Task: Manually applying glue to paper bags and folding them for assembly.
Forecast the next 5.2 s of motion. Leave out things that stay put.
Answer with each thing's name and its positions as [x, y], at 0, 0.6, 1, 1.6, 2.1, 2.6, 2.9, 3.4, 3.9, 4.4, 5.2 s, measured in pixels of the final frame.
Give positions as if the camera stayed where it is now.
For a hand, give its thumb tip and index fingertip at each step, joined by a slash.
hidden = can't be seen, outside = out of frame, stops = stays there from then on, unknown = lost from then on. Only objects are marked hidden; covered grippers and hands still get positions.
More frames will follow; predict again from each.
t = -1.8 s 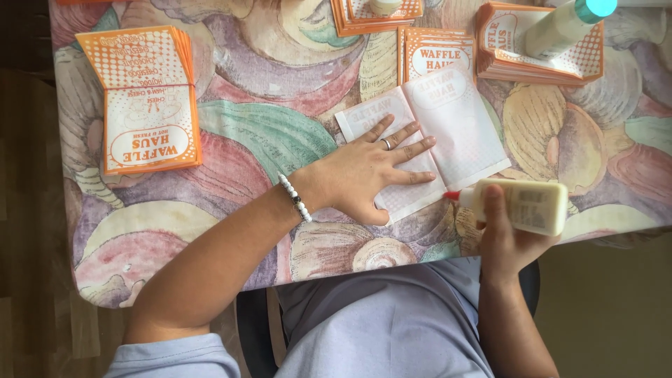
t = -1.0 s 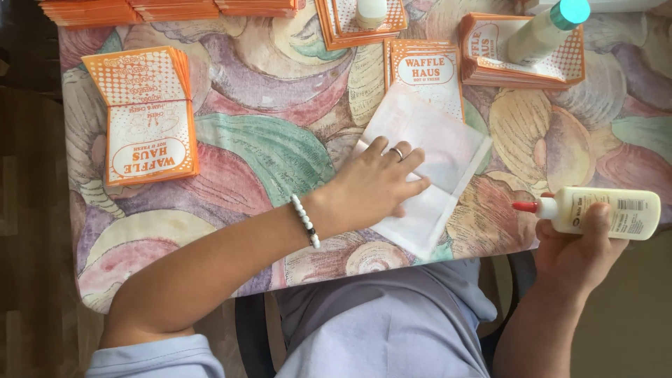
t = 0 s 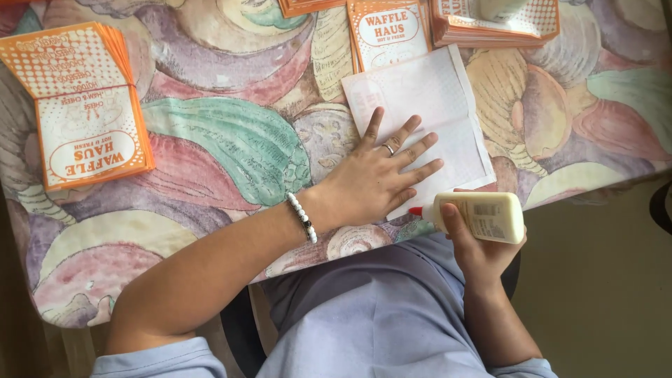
white glue bottle with red nozzle: [472, 215] [491, 214] [484, 216] [523, 205] [535, 203] [538, 200] [568, 193] [570, 191] [583, 172] [595, 175] [595, 175]
orange and white Waffle Haus paper bag: [418, 130] [419, 129] [418, 129] [417, 128] [418, 127] [417, 126] [417, 126] [416, 126] [416, 132] [423, 137] [435, 179]
left hand: [420, 194]/[443, 163] [401, 209]/[430, 174] [400, 207]/[430, 174] [399, 207]/[430, 174] [400, 207]/[430, 174] [399, 206]/[429, 174] [400, 207]/[429, 173] [399, 206]/[429, 173] [407, 209]/[415, 181] [393, 197]/[417, 192] [403, 100]/[405, 78]
right hand: [447, 205]/[467, 198] [470, 198]/[486, 197] [462, 200]/[481, 201] [504, 183]/[521, 195] [515, 185]/[539, 189] [519, 181]/[542, 189] [553, 172]/[564, 182] [559, 171]/[573, 177] [587, 175]/[591, 172] [459, 125]/[510, 78] [455, 196]/[464, 191]

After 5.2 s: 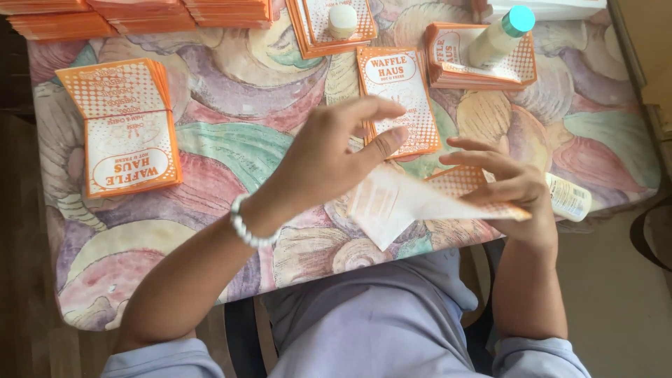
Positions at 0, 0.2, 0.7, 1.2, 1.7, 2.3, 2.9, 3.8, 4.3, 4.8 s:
orange and white Waffle Haus paper bag: [430, 200] [420, 197] [450, 168] [455, 164] [439, 166] [435, 168] [449, 166] [436, 170] [411, 155] [422, 163]
left hand: [404, 132]/[406, 114] [408, 170]/[406, 175] [410, 166]/[412, 151] [421, 161]/[416, 122] [412, 159]/[410, 150] [390, 152]/[394, 130] [404, 155]/[404, 133] [386, 130]/[392, 122] [403, 154]/[400, 154] [374, 117]/[373, 119]
right hand: [448, 215]/[456, 210] [449, 205]/[436, 202] [576, 186]/[516, 89] [455, 160]/[530, 103] [462, 157]/[552, 100] [446, 190]/[494, 116] [497, 176]/[560, 128] [503, 162]/[530, 143] [395, 166]/[418, 169] [499, 176]/[507, 170]

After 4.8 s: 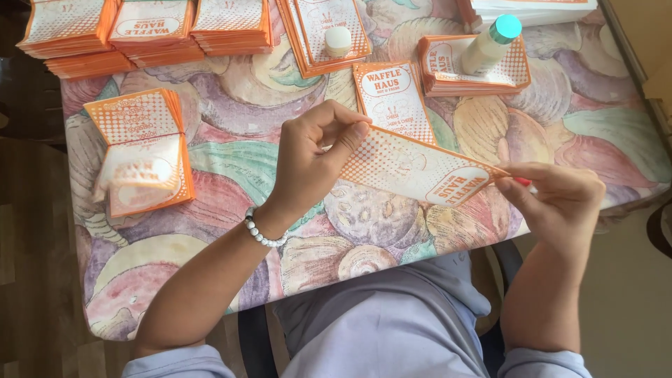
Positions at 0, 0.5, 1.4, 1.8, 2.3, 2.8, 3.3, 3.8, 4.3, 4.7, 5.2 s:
orange and white Waffle Haus paper bag: [418, 168] [431, 168] [594, 114] [590, 111] [591, 112] [590, 117] [596, 114] [597, 116] [586, 108] stops
left hand: [367, 127]/[366, 129] [375, 138]/[378, 137] [385, 159]/[387, 150] [394, 184]/[402, 158] [396, 190]/[399, 160] stops
right hand: [497, 177]/[504, 170] [517, 152]/[529, 141] [608, 118]/[644, 81] [592, 153]/[591, 141] [597, 168]/[579, 160] [608, 171]/[593, 165] [608, 172]/[590, 165] [611, 187]/[581, 164] [663, 173]/[648, 144] [623, 174]/[605, 152] [565, 159]/[595, 125]

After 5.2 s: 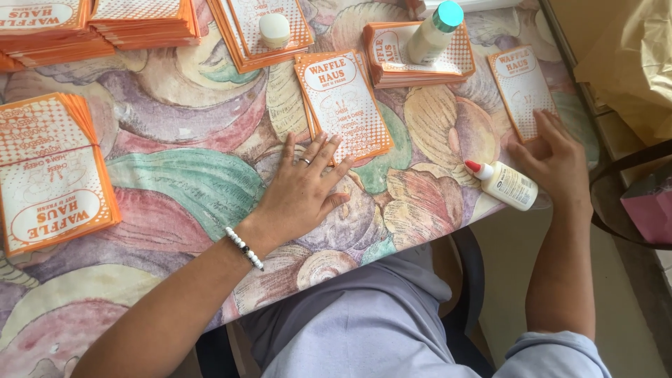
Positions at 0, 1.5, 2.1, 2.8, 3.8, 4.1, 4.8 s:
white glue bottle with red nozzle: [507, 185] [507, 185] [507, 185] [507, 185] [543, 172] [538, 185] [373, 234]
orange and white Waffle Haus paper bag: [523, 93] [545, 86] stops
orange and white Waffle Haus paper bag: [344, 108] [327, 104] [325, 128] [360, 135] [355, 159] [347, 161] [350, 160]
left hand: [350, 197]/[354, 159] [303, 132]/[315, 134] [267, 169]/[260, 109] [300, 182]/[324, 179] [348, 214]/[365, 185] [334, 217]/[357, 189] [330, 233]/[355, 202]
right hand: [510, 147]/[535, 113] [349, 174]/[328, 160] [356, 199]/[346, 161] [488, 197]/[473, 156] [564, 161]/[535, 151] [561, 180]/[532, 176] [348, 240]/[366, 215]

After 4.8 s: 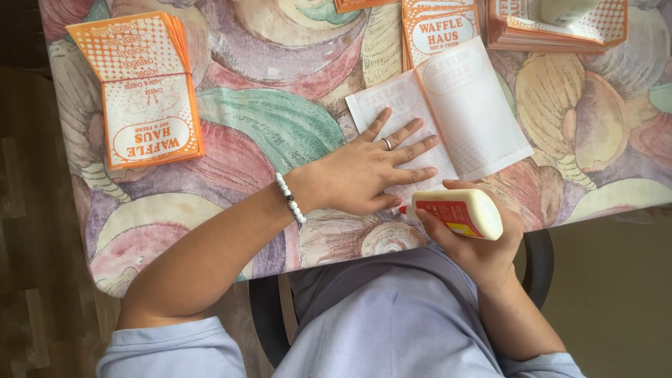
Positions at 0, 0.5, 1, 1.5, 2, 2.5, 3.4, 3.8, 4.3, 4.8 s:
white glue bottle with red nozzle: [455, 212] [446, 221] [459, 218] [460, 217] [451, 219] [456, 212] [503, 196] [509, 194] [559, 185] [647, 199]
orange and white Waffle Haus paper bag: [439, 126] [436, 128] [437, 124] [436, 124] [435, 124] [434, 124] [432, 125] [433, 126] [430, 128] [420, 142]
left hand: [401, 202]/[435, 174] [399, 203]/[434, 174] [398, 201]/[435, 172] [400, 201]/[435, 173] [401, 202]/[434, 173] [401, 203]/[437, 172] [399, 200]/[437, 172] [398, 200]/[438, 173] [406, 208]/[440, 173] [439, 206]/[474, 160]
right hand: [424, 213]/[450, 190] [418, 214]/[437, 202] [436, 204]/[458, 208] [440, 202]/[459, 208] [432, 207]/[457, 219] [439, 198]/[457, 212] [489, 181]/[506, 200] [490, 180]/[512, 198] [540, 168]/[564, 181] [639, 186]/[627, 192]

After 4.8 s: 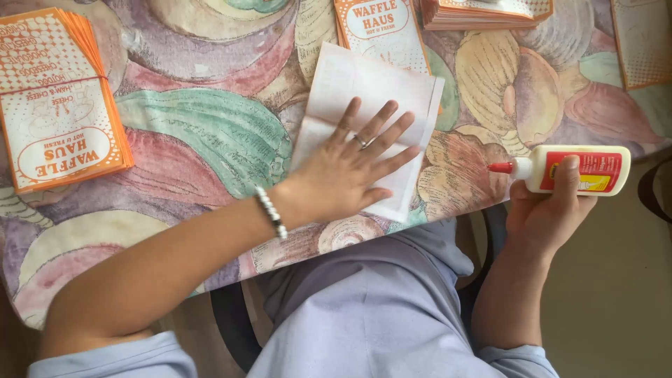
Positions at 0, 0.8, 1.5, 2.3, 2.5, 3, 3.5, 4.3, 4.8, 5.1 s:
white glue bottle with red nozzle: [572, 170] [516, 187] [438, 198] [414, 208] [421, 208] [437, 199] [461, 189] [440, 197] [455, 188] [505, 171]
orange and white Waffle Haus paper bag: [366, 132] [404, 109] [387, 114] [370, 112] stops
left hand: [391, 195]/[420, 146] [391, 179]/[415, 154] [361, 186]/[395, 154] [339, 191]/[378, 158] [340, 191]/[378, 159] [340, 191]/[378, 158] [335, 190]/[379, 159] stops
right hand: [573, 156]/[564, 163] [491, 175]/[514, 178] [407, 188]/[423, 182] [376, 204]/[400, 190] [381, 201]/[409, 186] [402, 191]/[429, 181] [432, 169]/[454, 183] [411, 182]/[427, 187] [428, 173]/[442, 179] [482, 149]/[488, 165]

